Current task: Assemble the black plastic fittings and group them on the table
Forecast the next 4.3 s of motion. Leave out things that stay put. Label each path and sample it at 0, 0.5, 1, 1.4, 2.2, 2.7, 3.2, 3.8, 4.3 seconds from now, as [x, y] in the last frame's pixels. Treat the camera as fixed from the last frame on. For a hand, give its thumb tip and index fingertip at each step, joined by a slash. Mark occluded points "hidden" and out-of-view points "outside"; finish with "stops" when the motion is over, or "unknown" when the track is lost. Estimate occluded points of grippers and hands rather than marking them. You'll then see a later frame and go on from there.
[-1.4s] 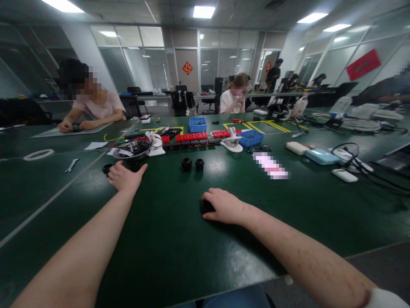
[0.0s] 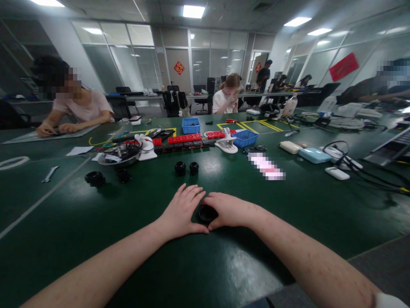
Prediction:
black plastic lock nut: [206, 214] [201, 211] [157, 172] [132, 171] [157, 185] [141, 177] [123, 166] [113, 163] [115, 167]
left hand: [208, 234]/[206, 194] [203, 220]/[207, 204] [165, 178]/[158, 167] [145, 174]/[136, 168] [162, 189]/[156, 181] [149, 180]/[138, 177] [134, 166]/[121, 162] [124, 167]/[112, 158] [126, 169]/[113, 164]
right hand: [210, 232]/[201, 207] [218, 213]/[210, 206] [211, 213]/[207, 200] [210, 212]/[206, 199] [209, 212]/[207, 199] [209, 212]/[208, 200] [209, 212]/[207, 200] [208, 209]/[205, 197] [207, 209]/[204, 196]

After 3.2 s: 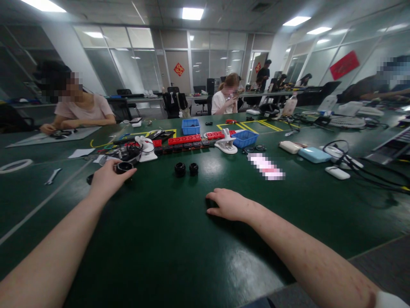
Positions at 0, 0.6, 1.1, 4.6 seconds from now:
black plastic lock nut: [124, 168] [112, 165] [114, 169] [118, 175]
left hand: [135, 168]/[122, 164] [124, 168]/[113, 159] [126, 171]/[114, 166] unknown
right hand: [208, 213]/[207, 201] [207, 210]/[205, 198] [207, 210]/[204, 197] [118, 264]/[137, 261]

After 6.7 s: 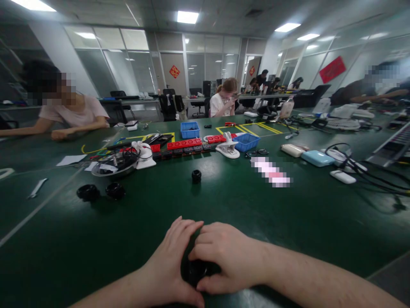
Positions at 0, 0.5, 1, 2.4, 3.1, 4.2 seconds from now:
black plastic cable gland: [199, 269] [202, 260] [201, 248] [195, 248] [199, 246] [195, 252]
black plastic lock nut: [190, 269] [187, 261] [189, 250] stops
left hand: [202, 307]/[201, 224] [199, 290]/[202, 253] [198, 264]/[202, 243] [195, 260]/[202, 242] [203, 264]/[203, 239] [200, 263]/[204, 237]
right hand: [201, 290]/[194, 264] [201, 282]/[195, 254] [202, 265]/[190, 240] [205, 272]/[207, 288] [192, 264]/[199, 237] [199, 257]/[187, 246]

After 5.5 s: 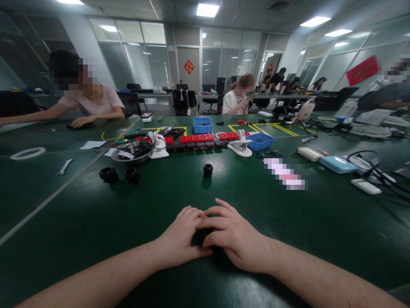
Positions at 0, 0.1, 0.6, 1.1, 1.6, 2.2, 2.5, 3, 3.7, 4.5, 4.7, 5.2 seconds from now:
right hand: [218, 242]/[203, 249] [216, 239]/[200, 236] [206, 232]/[211, 220] [208, 239]/[204, 229] [218, 242]/[199, 243] [208, 248]/[199, 228] [205, 247]/[208, 222] [210, 249]/[204, 230] [217, 250]/[204, 250] [205, 243]/[208, 221] [205, 245]/[206, 227] [216, 249]/[202, 244]

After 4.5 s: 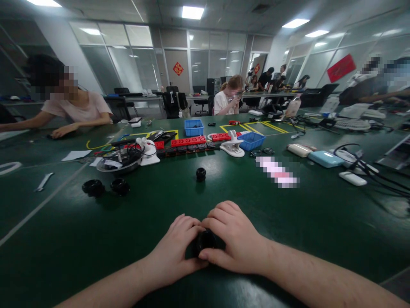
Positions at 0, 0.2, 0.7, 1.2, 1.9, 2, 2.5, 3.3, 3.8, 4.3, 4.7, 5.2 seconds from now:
black plastic cable gland: [205, 241] [205, 244] [199, 251] [206, 247] [203, 251] [203, 251] [203, 251] [204, 247] [200, 252] [205, 242] [204, 247] [199, 251]
right hand: [198, 257]/[201, 231] [198, 259]/[200, 237] [211, 261]/[195, 258] [199, 278]/[194, 240] [208, 258]/[197, 249] [210, 260]/[196, 253] [214, 262]/[194, 255] [207, 258]/[198, 245] [213, 266]/[202, 273] [200, 253]/[202, 234] [207, 255]/[200, 246] [214, 261]/[195, 260]

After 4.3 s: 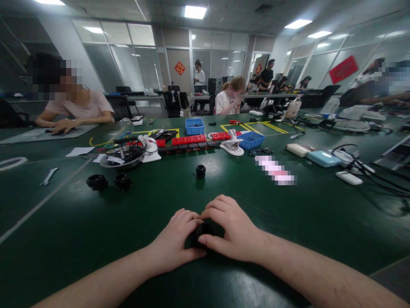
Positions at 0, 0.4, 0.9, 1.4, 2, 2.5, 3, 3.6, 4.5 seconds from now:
black plastic cable gland: [204, 233] [203, 237] [198, 241] [203, 233] [204, 234] [197, 240] [203, 233] [205, 231] [203, 235]
right hand: [199, 241]/[201, 225] [205, 245]/[199, 236] [212, 249]/[194, 248] [201, 236]/[200, 223] [200, 250]/[197, 231] [209, 249]/[197, 249] [204, 235]/[195, 228] [204, 230]/[201, 227] [206, 242]/[198, 234]

